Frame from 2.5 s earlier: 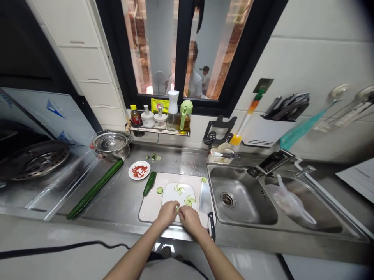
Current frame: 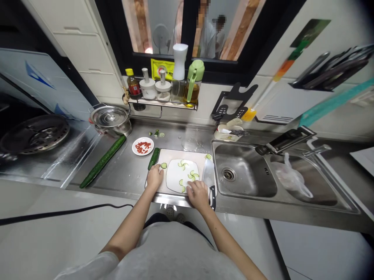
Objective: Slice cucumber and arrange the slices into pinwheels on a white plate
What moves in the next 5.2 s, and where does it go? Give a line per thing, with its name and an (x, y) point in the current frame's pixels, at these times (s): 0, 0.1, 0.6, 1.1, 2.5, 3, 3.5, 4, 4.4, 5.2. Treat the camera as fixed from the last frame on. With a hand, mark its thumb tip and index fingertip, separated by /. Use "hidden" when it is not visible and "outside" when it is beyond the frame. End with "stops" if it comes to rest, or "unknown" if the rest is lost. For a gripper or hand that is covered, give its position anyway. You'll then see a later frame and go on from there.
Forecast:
thin cucumber slices: hidden hidden (164, 165) (165, 165) (184, 176) (184, 176) (182, 177) (181, 177) (181, 179) (182, 182)
left hand: (162, 170)/(161, 165) (162, 168)/(161, 164) (163, 166)/(162, 167) (163, 166)/(163, 164) (183, 173)/(183, 171) (185, 178)/(182, 171) (183, 178)/(181, 172) (183, 178)/(180, 174) (181, 180)/(179, 178) (180, 184)/(180, 184)
right hand: (188, 186)/(187, 183) (191, 187)/(190, 184) (194, 189)/(193, 187) (194, 188)/(192, 188) (187, 174)/(186, 175) (187, 174)/(188, 176) (184, 176)/(184, 178) (183, 176)/(184, 178) (183, 179)/(184, 180) (186, 180)/(184, 183)

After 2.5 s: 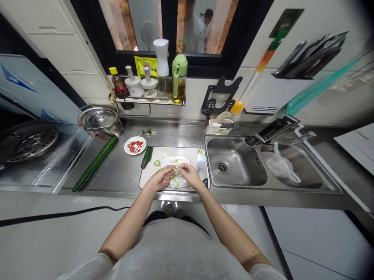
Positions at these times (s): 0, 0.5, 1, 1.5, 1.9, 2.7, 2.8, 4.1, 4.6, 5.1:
left hand: (174, 167)/(175, 166) (176, 172)/(174, 166) (175, 173)/(173, 167) (175, 173)/(172, 169) (174, 175)/(172, 173) (173, 180)/(174, 179) (173, 179)/(174, 180) (173, 179)/(173, 178) (163, 170)/(164, 168) (157, 163)/(156, 161)
right hand: (178, 168)/(178, 169) (179, 169)/(180, 170) (175, 171)/(176, 172) (175, 171)/(176, 173) (176, 174)/(177, 175) (179, 175)/(178, 178) (179, 175)/(178, 178) (179, 182)/(180, 184) (185, 177)/(185, 180) (189, 176)/(189, 179)

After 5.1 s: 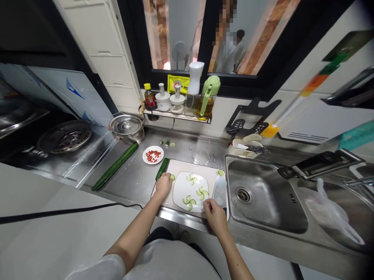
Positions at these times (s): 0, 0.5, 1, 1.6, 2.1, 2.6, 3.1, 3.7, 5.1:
thin cucumber slices: (172, 177) (173, 178) (179, 179) (187, 182) (186, 185) (181, 189) stops
thin cucumber slices: hidden hidden hidden (172, 178) (172, 178) hidden hidden (172, 178) (179, 184)
left hand: (171, 178)/(171, 176) (170, 179)/(172, 178) (180, 179)/(178, 177) (183, 180)/(183, 182) (185, 186)/(182, 180) (179, 185)/(181, 178) (178, 184)/(180, 181) (170, 180)/(171, 176) (181, 186)/(178, 182)
right hand: (205, 202)/(204, 205) (206, 201)/(205, 205) (196, 192)/(195, 192) (190, 179)/(190, 181) (189, 187)/(188, 189) (184, 188)/(183, 191) (182, 187)/(182, 186) (181, 189)/(180, 188) (185, 186)/(185, 183)

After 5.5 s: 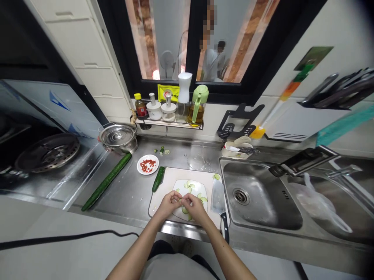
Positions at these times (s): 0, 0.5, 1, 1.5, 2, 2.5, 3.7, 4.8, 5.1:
thin cucumber slices: (178, 199) (182, 196) (185, 197) (182, 194) (183, 191) (179, 188) (177, 196) stops
left hand: (185, 201)/(181, 198) (186, 198)/(183, 197) (185, 199)/(185, 198) (185, 195)/(184, 195) (186, 191)/(183, 191) (179, 182)/(180, 185) (179, 197)/(176, 192) (172, 195)/(173, 195) (173, 194)/(173, 192)
right hand: (183, 199)/(184, 203) (185, 197)/(185, 201) (188, 193)/(187, 196) (184, 191)/(185, 195) (184, 190)/(185, 192) (184, 186)/(183, 188) (180, 197)/(182, 199) (181, 192)/(180, 194) (181, 192)/(180, 193)

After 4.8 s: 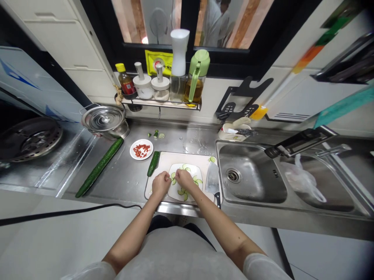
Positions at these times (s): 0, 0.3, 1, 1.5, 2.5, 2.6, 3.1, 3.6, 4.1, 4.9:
left hand: (169, 179)/(169, 179) (170, 178)/(170, 175) (172, 177)/(171, 178) (154, 174)/(155, 173) (137, 154)/(137, 154) stops
right hand: (177, 176)/(176, 177) (177, 175)/(177, 177) (182, 175)/(183, 177) (215, 189)/(215, 192) (209, 188)/(208, 190) (208, 187)/(208, 190) (207, 186)/(207, 189) (208, 186)/(207, 188) (197, 173)/(195, 175) (188, 169)/(187, 170)

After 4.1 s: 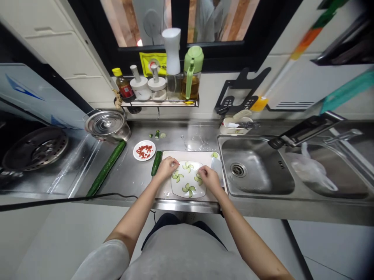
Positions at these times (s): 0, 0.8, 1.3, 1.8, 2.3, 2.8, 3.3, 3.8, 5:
small red chili piece: (178, 164) (185, 164) (187, 166) stops
left hand: (177, 164)/(178, 164) (183, 165)/(184, 163) (187, 166)/(186, 165) (186, 165)/(186, 164) (186, 165)/(185, 164) (185, 165)/(185, 164) (163, 164)/(163, 164) (135, 153)/(136, 152) (165, 156)/(164, 157)
right hand: (199, 170)/(199, 171) (191, 166)/(190, 168) (190, 166)/(190, 167) (191, 165)/(191, 165) (191, 166)/(191, 166) (192, 165)/(191, 165) (202, 167)/(202, 170) (202, 171)/(203, 174) (202, 171)/(201, 173)

